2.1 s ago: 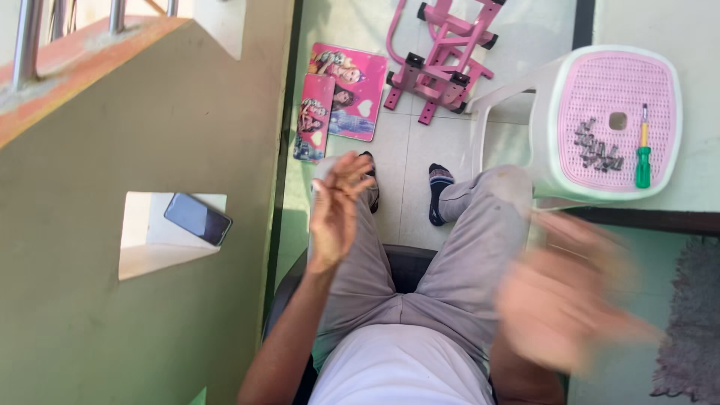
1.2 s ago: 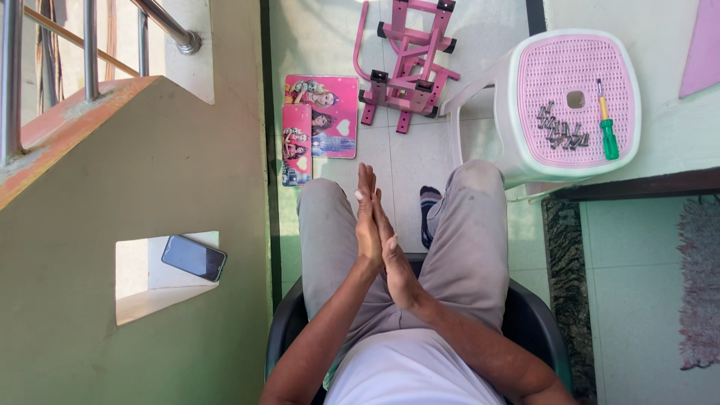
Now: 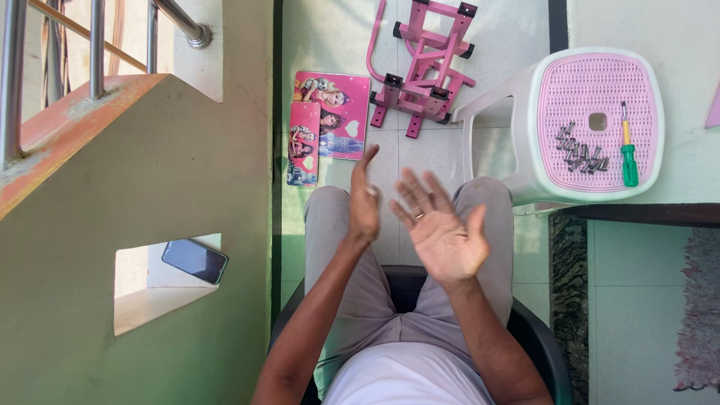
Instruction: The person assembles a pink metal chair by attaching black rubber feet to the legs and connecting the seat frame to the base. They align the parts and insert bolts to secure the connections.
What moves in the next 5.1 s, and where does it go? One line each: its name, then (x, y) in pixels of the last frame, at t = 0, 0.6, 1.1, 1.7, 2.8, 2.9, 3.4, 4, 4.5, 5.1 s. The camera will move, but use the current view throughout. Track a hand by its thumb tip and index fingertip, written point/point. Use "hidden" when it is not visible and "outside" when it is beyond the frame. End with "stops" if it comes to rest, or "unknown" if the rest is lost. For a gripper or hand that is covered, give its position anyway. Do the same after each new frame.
pink metal chair base frame: (428, 58) (428, 58) (428, 58) (428, 58) (401, 72) (402, 70) (370, 89) (408, 196) (411, 209) (421, 209)
black rubber foot cap: (467, 51) (467, 51) (467, 51) (467, 51) (440, 70) (438, 73) (464, 130) (523, 263) (527, 279) (525, 259)
black rubber foot cap: (444, 118) (444, 118) (444, 118) (444, 118) (414, 142) (412, 143) (386, 191) (338, 289) (324, 291) (344, 252)
black rectangular tube collar: (467, 10) (467, 10) (467, 10) (467, 10) (433, 27) (436, 25) (459, 27) (568, 139) (532, 111) (523, 126)
left hand: (355, 180)/(368, 142) (299, 132)/(348, 90) (381, 178)/(367, 132) (384, 153)/(359, 127) (401, 154)/(389, 144) (400, 156)/(385, 143) (388, 149)/(371, 136) (353, 237)/(335, 220) (342, 223)/(334, 213) (354, 198)/(355, 196)
right hand: (487, 205)/(425, 173) (570, 140)/(522, 93) (476, 176)/(474, 136) (434, 130)/(450, 90) (401, 119)/(403, 108) (400, 114)/(404, 104) (385, 123)/(393, 97) (595, 189)/(528, 134) (556, 172)/(503, 172) (493, 257)/(531, 220)

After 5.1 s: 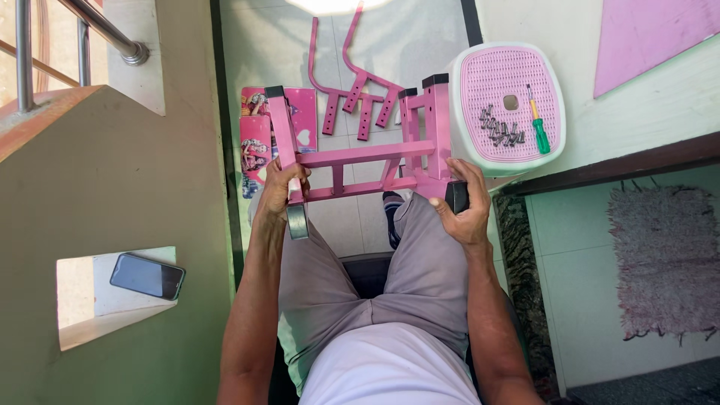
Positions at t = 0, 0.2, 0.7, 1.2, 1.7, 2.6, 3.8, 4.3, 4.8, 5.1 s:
pink metal chair base frame: (362, 169) (364, 174) (365, 183) (362, 184) (364, 184) (360, 179) (364, 183) stops
black rubber foot cap: (457, 197) (459, 205) (455, 208) (449, 211) (511, 197) (481, 190) (453, 202) stops
black rectangular tube collar: (435, 80) (439, 91) (432, 97) (427, 100) (423, 101) (420, 96) (422, 99) stops
left hand: (302, 171)/(303, 170) (309, 173)/(308, 174) (308, 184)/(307, 187) (305, 184)/(303, 188) (305, 184)/(304, 189) (300, 181)/(302, 183) (311, 183)/(309, 185) stops
right hand: (428, 199)/(456, 161) (442, 190)/(454, 184) (441, 205)/(446, 191) (440, 206)/(442, 189) (522, 185)/(505, 174) (500, 184)/(484, 166) (438, 215)/(460, 182) (432, 219)/(456, 179) (431, 222)/(455, 183) (432, 213)/(456, 183)

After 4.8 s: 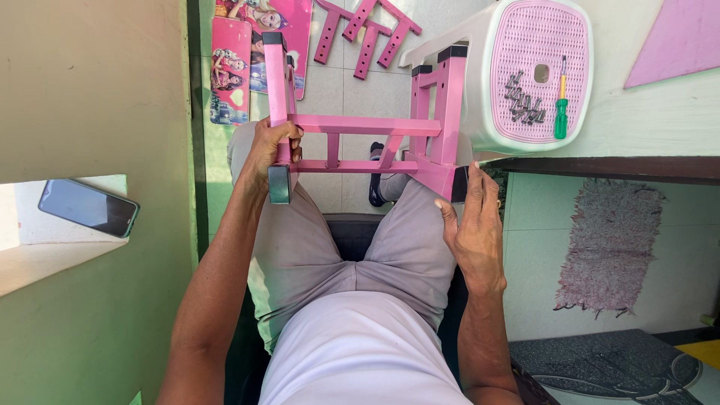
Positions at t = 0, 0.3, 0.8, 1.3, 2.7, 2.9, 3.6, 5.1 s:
black rectangular tube collar: (452, 53) (454, 52) (453, 51) (452, 52) (448, 54) (445, 55) (444, 55) (430, 64)
left hand: (298, 129)/(297, 132) (298, 130)/(299, 132) (299, 131)/(299, 132) (298, 131)/(297, 133) (296, 131)/(295, 132) (296, 130)/(295, 131) (295, 130)/(296, 130) (299, 114)/(308, 123)
right hand: (435, 201)/(475, 163) (439, 191)/(477, 162) (446, 188)/(474, 163) (439, 190)/(473, 163) (431, 206)/(475, 168) (433, 204)/(470, 169) (428, 194)/(471, 172) (281, 208)/(285, 159)

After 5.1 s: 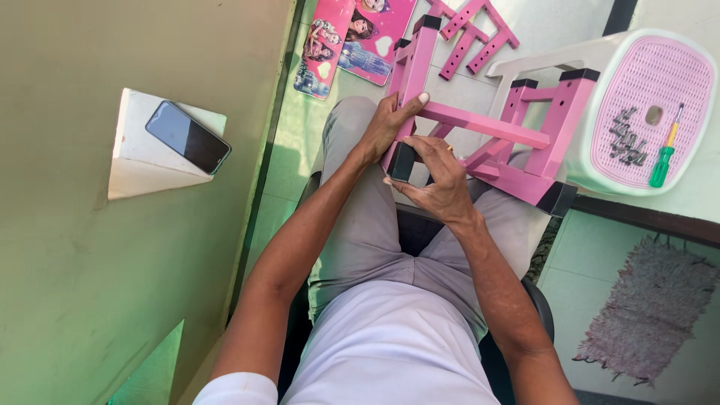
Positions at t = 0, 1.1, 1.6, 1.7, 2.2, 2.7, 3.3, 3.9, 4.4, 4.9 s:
black rubber foot cap: (557, 199) (562, 191) (565, 192) (560, 192) (565, 188) (564, 187) stops
black rubber foot cap: (401, 162) (403, 158) (408, 159) (411, 198) (482, 152) (492, 119) (505, 131) (488, 161) (459, 148) (420, 146)
black rectangular tube collar: (579, 75) (580, 69) (585, 64) (575, 71) (588, 63) (584, 66) (583, 64) (581, 61) (580, 57) (575, 63)
left hand: (422, 98)/(420, 109) (425, 94)/(418, 111) (420, 93)/(418, 107) (419, 93)/(414, 109) (422, 89)/(413, 105) stops
right hand: (385, 186)/(406, 138) (381, 150)/(400, 133) (393, 160)/(399, 143) (395, 176)/(404, 162) (523, 131)/(484, 127) (487, 108)/(501, 80) (535, 123)/(504, 97) (501, 147)/(486, 127) (466, 166)/(456, 121) (399, 170)/(429, 117)

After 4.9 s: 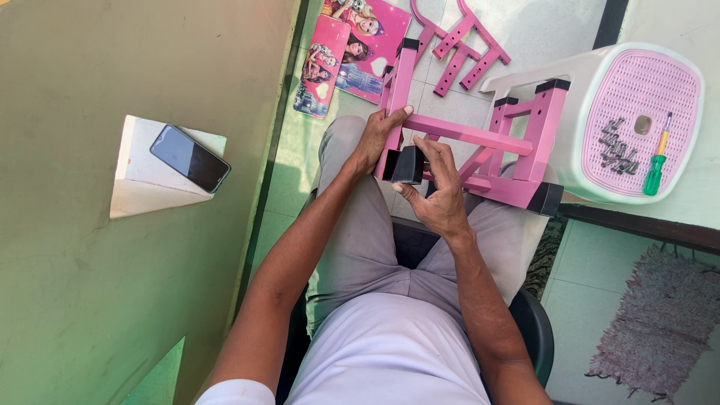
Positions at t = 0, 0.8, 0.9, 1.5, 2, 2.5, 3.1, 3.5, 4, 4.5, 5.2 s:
pink metal chair base frame: (461, 146) (459, 148) (458, 146) (458, 147) (458, 148) (458, 151) (454, 162) (449, 183) (453, 191) (453, 193) (434, 192)
black rubber foot cap: (546, 199) (545, 199) (544, 198) (543, 201) (542, 201) (540, 207) (519, 229) (514, 259) (521, 272) (519, 273) (500, 270)
black rubber foot cap: (408, 165) (396, 169) (396, 166) (389, 168) (386, 168) (380, 191) (374, 212) (369, 233) (373, 240) (373, 241) (357, 240)
black rectangular tube collar: (552, 85) (551, 86) (550, 85) (548, 87) (546, 90) (550, 93) (568, 117) (574, 172) (587, 190) (586, 194) (616, 177)
left hand: (408, 108)/(405, 125) (407, 109)/(406, 124) (406, 109)/(407, 122) (405, 109)/(408, 122) (405, 110)/(408, 122) (405, 114)/(400, 131) (393, 165)/(391, 150) (374, 197)/(376, 177) (393, 198)/(375, 182) (387, 204)/(371, 181) (386, 206)/(371, 184)
right hand: (389, 188)/(416, 137) (381, 196)/(400, 147) (381, 193)/(403, 143) (378, 192)/(395, 147) (374, 192)/(394, 147) (367, 163)/(384, 188) (627, 138)/(617, 136) (566, 193)/(563, 146) (586, 206)/(587, 160) (585, 209)/(586, 164) (642, 205)/(613, 165)

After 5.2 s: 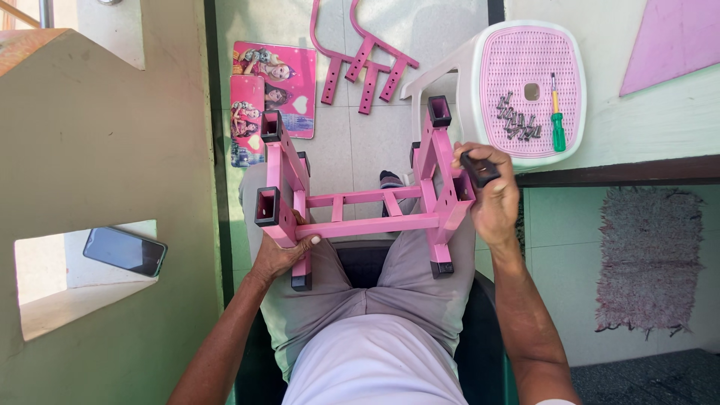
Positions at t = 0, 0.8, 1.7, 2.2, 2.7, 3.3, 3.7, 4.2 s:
black rectangular tube collar: (479, 168) (492, 160) (467, 176) (465, 180) (465, 180) (465, 181) (464, 183) (460, 186)
right hand: (502, 188)/(477, 156) (526, 151)/(490, 155) (467, 193)/(462, 161) (460, 200)/(457, 167) (456, 203)/(455, 171) (459, 206)/(452, 171) (458, 202)/(453, 172) (451, 204)/(448, 179)

